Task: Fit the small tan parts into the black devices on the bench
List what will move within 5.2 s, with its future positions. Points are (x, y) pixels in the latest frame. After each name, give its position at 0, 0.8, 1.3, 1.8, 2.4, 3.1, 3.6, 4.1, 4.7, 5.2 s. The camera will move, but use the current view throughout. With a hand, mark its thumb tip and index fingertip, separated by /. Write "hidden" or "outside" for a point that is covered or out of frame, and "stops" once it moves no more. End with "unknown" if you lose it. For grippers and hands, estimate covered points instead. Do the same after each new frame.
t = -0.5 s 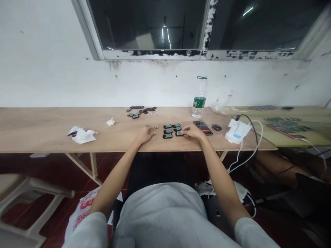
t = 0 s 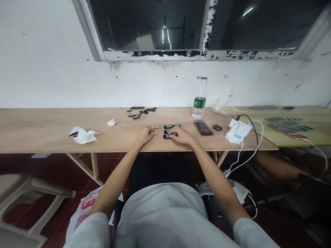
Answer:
black device with grey face: (167, 136) (169, 137) (169, 130) (169, 131) (168, 137) stops
black device with grey face: (167, 132) (167, 132) (167, 132) (167, 132) (167, 132) (167, 132) (166, 130) (167, 123) (167, 125) (167, 129)
left hand: (156, 133)/(155, 131) (158, 134)/(159, 132) (164, 132)/(166, 129) (166, 133)/(166, 129) (168, 141)/(169, 134) (157, 129)/(154, 127) (157, 125)/(155, 126) (165, 124)/(166, 123) (166, 128)/(164, 123) (167, 133)/(168, 129)
right hand: (171, 135)/(168, 136) (170, 138)/(172, 137) (170, 128)/(171, 130) (168, 130)/(169, 132) (167, 135)/(167, 136) (170, 132)/(170, 132) (166, 131)/(168, 129) (167, 123)/(169, 125) (167, 126)/(168, 126) (170, 124)/(171, 128)

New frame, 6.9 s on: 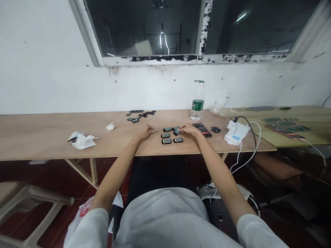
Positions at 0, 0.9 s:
right hand: (177, 131)/(179, 131) (173, 126)/(176, 125)

